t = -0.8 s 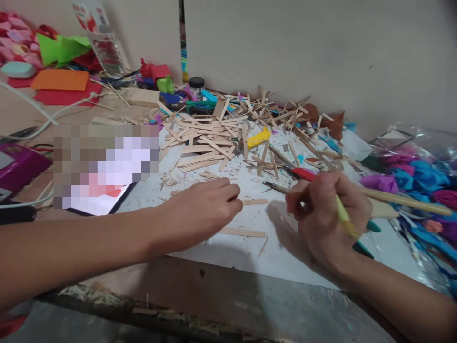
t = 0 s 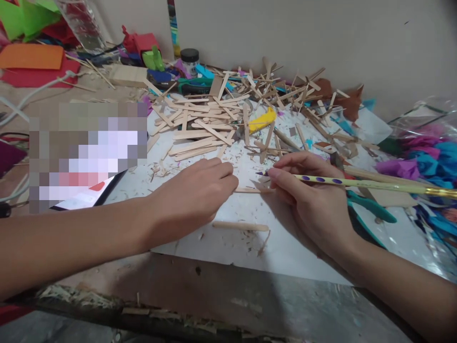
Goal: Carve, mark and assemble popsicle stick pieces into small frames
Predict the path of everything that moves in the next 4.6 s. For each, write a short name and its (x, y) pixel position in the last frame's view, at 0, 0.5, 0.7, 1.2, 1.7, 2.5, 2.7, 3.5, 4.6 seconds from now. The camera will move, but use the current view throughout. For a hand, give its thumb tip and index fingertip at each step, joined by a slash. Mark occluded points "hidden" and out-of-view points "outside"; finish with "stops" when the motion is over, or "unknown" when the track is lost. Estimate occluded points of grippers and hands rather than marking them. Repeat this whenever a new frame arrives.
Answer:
yellow pencil with purple spots: (353, 183) (354, 187) (351, 196) (334, 211) (335, 195) (333, 189) (332, 189) (328, 189) (325, 188)
wooden popsicle stick: (246, 190) (246, 202) (244, 192) (238, 192) stops
left hand: (225, 189)/(226, 197) (238, 196)/(229, 198) (239, 188)/(231, 189) (232, 191)/(228, 198) (231, 191)/(228, 200) stops
right hand: (270, 170)/(277, 172) (270, 168)/(276, 171) (270, 169)/(275, 166) (255, 185)/(257, 181) (254, 190)/(258, 192) (254, 194)/(257, 197) (254, 194)/(256, 197) (254, 194)/(257, 198) (255, 194)/(259, 200)

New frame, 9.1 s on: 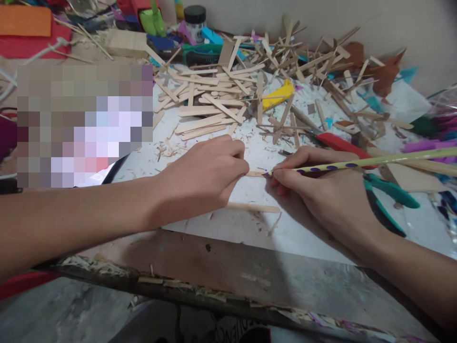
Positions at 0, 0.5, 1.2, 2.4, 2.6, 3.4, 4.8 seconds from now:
yellow pencil with purple spots: (359, 163) outside (431, 209) (402, 216) (391, 214) (378, 211) (370, 208)
wooden popsicle stick: (251, 173) (268, 175) (264, 174) stops
wooden popsicle stick: (252, 208) (252, 208) (266, 198) stops
left hand: (242, 172)/(241, 180) (253, 177)/(252, 184) (259, 193)/(249, 197) (256, 196)/(248, 205) (249, 194)/(245, 205) (244, 194)/(248, 204) (244, 192)/(247, 204)
right hand: (275, 168)/(287, 177) (331, 171)/(346, 186) (296, 197)/(309, 205) (288, 206)/(290, 213) (287, 204)/(288, 211) (290, 202)/(288, 211) (287, 200)/(291, 208)

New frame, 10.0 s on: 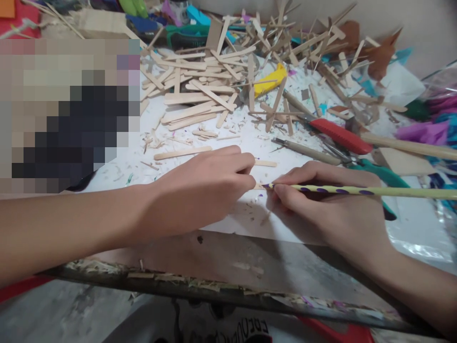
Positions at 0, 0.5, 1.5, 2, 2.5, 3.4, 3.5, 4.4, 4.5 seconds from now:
yellow pencil with purple spots: (363, 191) (359, 190) (393, 181) (412, 195) (421, 194) (449, 195) (445, 194) (417, 195) (420, 193)
wooden popsicle stick: (258, 187) (259, 186) (257, 185) (251, 181) (265, 159) (265, 160) (265, 160) (277, 161) (277, 161)
wooden popsicle stick: (183, 152) (183, 152) (183, 152) (206, 135) (211, 159) (239, 193) (246, 191) (253, 190) (253, 190)
left hand: (234, 184)/(232, 197) (233, 183)/(229, 198) (242, 185)/(236, 195) (200, 146)/(194, 158) (199, 162)/(198, 175) (228, 194)/(222, 198) (241, 196)/(234, 199) (249, 189)/(246, 195) (249, 189)/(246, 195)
right hand: (277, 188)/(282, 196) (280, 187)/(286, 195) (290, 177)/(295, 186) (290, 170)/(289, 177) (305, 158)/(300, 157) (306, 163)/(306, 166) (304, 164)/(303, 166) (282, 196)/(283, 202) (279, 196)/(281, 204)

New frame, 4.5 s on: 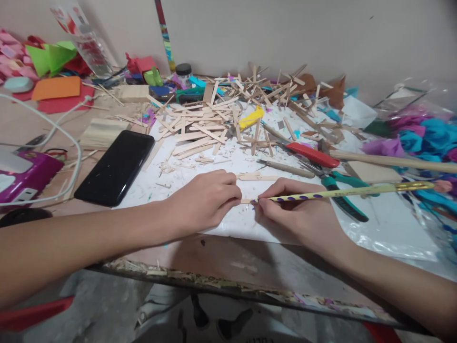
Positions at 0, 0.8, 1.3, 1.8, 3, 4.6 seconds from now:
yellow pencil with purple spots: (343, 192) (332, 195) (334, 194) (334, 194) (334, 195) (329, 193)
left hand: (239, 200)/(238, 206) (239, 200)/(236, 205) (239, 200)/(236, 206) (239, 200)/(237, 205) (239, 200)/(236, 205) (118, 145)/(109, 133)
right hand: (261, 204)/(262, 209) (260, 204)/(260, 209) (261, 204)/(261, 208) (261, 203)/(261, 208) (258, 203)/(258, 208) (259, 194)/(263, 203)

